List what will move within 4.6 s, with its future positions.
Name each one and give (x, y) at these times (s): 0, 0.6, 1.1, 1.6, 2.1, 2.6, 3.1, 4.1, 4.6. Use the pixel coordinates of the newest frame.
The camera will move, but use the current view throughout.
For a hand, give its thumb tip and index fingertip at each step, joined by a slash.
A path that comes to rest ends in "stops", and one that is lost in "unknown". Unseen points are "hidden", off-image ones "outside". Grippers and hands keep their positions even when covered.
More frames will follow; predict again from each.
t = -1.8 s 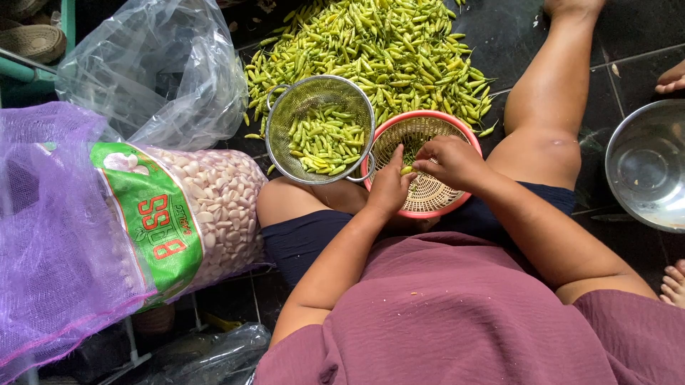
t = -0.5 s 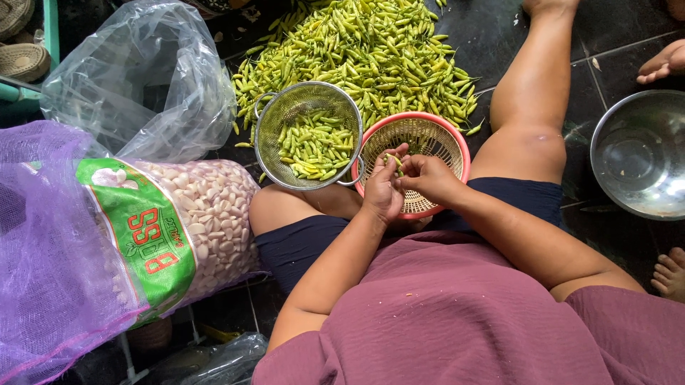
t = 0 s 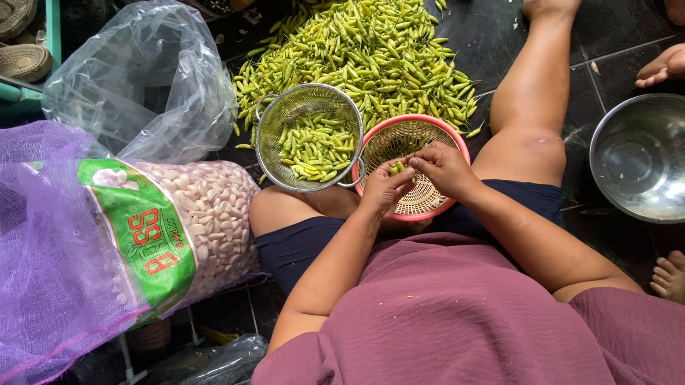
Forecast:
small bunch of green chilies: (397, 167) (354, 154) hidden hidden hidden hidden hidden hidden hidden
small bunch of green chilies: hidden hidden hidden hidden (391, 158) (403, 167) (391, 165) (398, 172) (398, 169)
left hand: (411, 170)/(404, 160) (365, 155)/(358, 138) (400, 168)/(398, 155) (401, 154)/(393, 140) (390, 160)/(398, 151) (406, 172)/(410, 168) (381, 155)/(388, 154) (414, 178)/(401, 151) (411, 177)/(405, 159)
right hand: (411, 163)/(410, 162) (416, 167)/(409, 162) (431, 98)/(439, 78) (414, 99)/(417, 94) (401, 161)/(396, 157) (411, 154)/(412, 158) (411, 164)/(412, 157) (411, 161)/(409, 159) (406, 162)/(407, 159)

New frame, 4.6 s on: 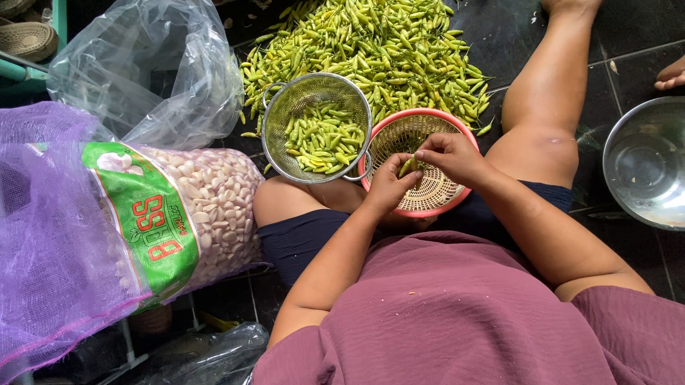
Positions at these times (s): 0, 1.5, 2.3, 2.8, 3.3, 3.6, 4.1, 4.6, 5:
small bunch of green chilies: (408, 166) (359, 137) hidden hidden hidden hidden hidden hidden hidden
small bunch of green chilies: hidden hidden (388, 129) (395, 155) (398, 153) hidden hidden hidden hidden
left hand: (420, 174)/(415, 156) (355, 144)/(337, 122) (388, 141)/(372, 125) (400, 157)/(392, 149) (402, 156)/(397, 148) (348, 134)/(334, 113) (326, 134)/(315, 125) (364, 148)/(361, 140) (404, 163)/(405, 151)
right hand: (417, 159)/(417, 157) (407, 137)/(405, 133) (399, 133)/(394, 132) (410, 151)/(411, 158) (411, 160)/(421, 162) (405, 149)/(403, 147) (386, 129)/(383, 131) (388, 92)/(376, 57) (397, 80)/(390, 70)

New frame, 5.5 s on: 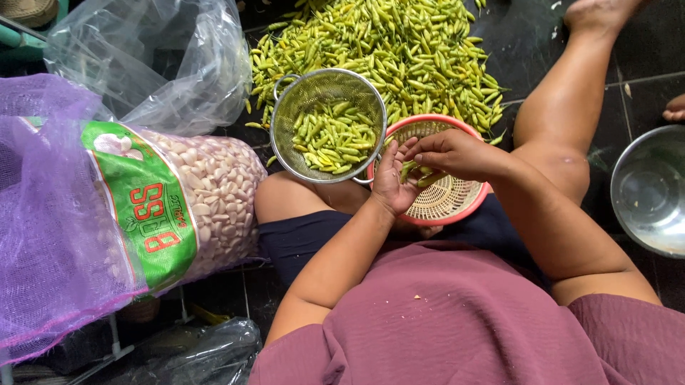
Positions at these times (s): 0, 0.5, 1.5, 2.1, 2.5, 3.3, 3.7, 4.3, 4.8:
left hand: (391, 140)/(411, 140) (407, 151)/(422, 146) (439, 178)/(437, 174) (413, 150)/(421, 149) (403, 147)/(412, 144) (435, 168)/(435, 160) (403, 148)/(420, 145) (430, 162)/(430, 158) (427, 159)/(428, 160)
right hand: (414, 162)/(402, 164) (435, 174)/(432, 161) (425, 170)/(425, 164) (440, 159)/(436, 152) (421, 193)/(425, 176) (444, 152)/(446, 155) (423, 178)/(419, 173) (433, 157)/(435, 154) (433, 155)/(439, 152)

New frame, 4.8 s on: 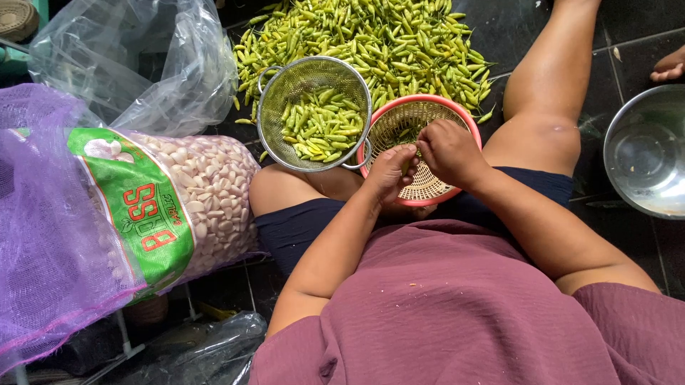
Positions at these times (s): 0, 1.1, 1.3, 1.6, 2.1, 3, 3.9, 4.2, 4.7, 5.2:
left hand: (413, 147)/(414, 148) (417, 149)/(414, 149) (402, 142)/(413, 139) (385, 136)/(405, 130) (386, 135)/(417, 127) (385, 138)/(416, 130) (422, 154)/(417, 147) (367, 126)/(338, 100) (407, 146)/(400, 135) (408, 152)/(406, 153)
right hand: (418, 143)/(424, 139) (422, 143)/(422, 144) (426, 136)/(425, 134) (417, 154)/(415, 142) (419, 154)/(422, 146) (414, 166)/(423, 162) (431, 140)/(430, 144) (413, 144)/(408, 140) (409, 132)/(413, 133) (421, 155)/(420, 153)

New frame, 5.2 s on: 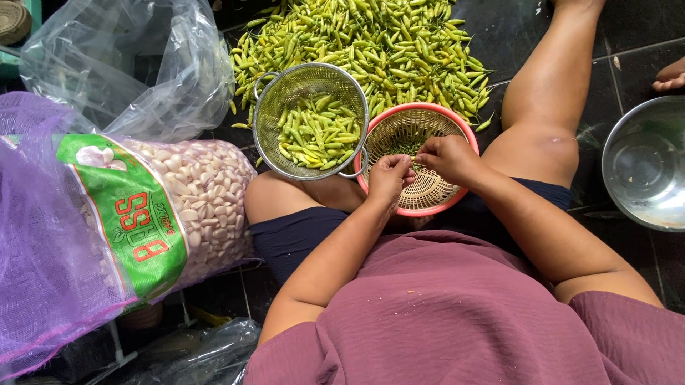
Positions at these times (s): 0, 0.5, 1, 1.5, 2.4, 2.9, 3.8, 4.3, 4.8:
small bunch of green chilies: hidden (404, 174) (403, 170) (405, 167) (406, 174) (400, 167) (406, 162) (401, 158) hidden
left hand: (406, 158)/(405, 159) (403, 156)/(403, 153) (410, 145)/(404, 143) (397, 157)/(401, 153) (407, 155)/(412, 152) (392, 149)/(403, 147) (412, 156)/(410, 151) (413, 158)/(406, 150) (351, 130)/(325, 98)
right hand: (420, 161)/(419, 159) (426, 95)/(425, 95) (421, 93)/(428, 97) (416, 141)/(426, 148) (407, 75)/(404, 61) (411, 167)/(398, 156) (423, 146)/(425, 148) (422, 160)/(431, 160) (403, 154)/(402, 155)

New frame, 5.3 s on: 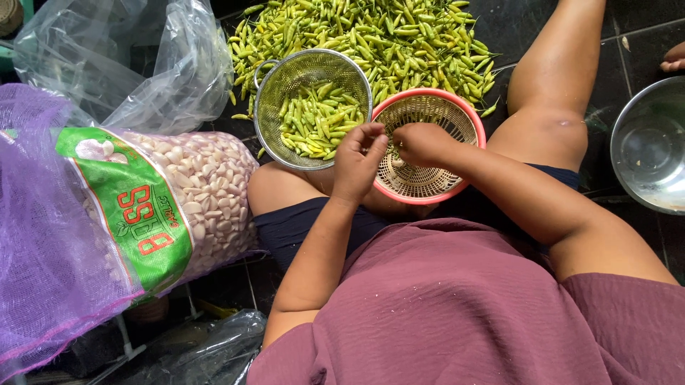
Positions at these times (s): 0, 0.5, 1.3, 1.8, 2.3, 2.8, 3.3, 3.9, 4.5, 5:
small bunch of green chilies: hidden hidden hidden (417, 59) (406, 166) (407, 153) (415, 169) (410, 162) (405, 154) (404, 152)
left hand: (384, 138)/(383, 128) (418, 163)/(416, 163) (416, 164)/(419, 160) (412, 153)/(417, 148) (391, 142)/(410, 140) (415, 155)/(415, 142) (420, 157)/(424, 162) (418, 161)/(419, 166) (399, 142)/(403, 138) (416, 153)/(415, 143)
right hand: (401, 149)/(400, 147) (423, 141)/(426, 142) (414, 61)/(405, 41) (414, 46)/(413, 42) (400, 162)/(402, 150) (423, 140)/(417, 132) (416, 150)/(422, 149) (408, 150)/(418, 150) (420, 164)/(422, 159) (418, 146)/(420, 140)

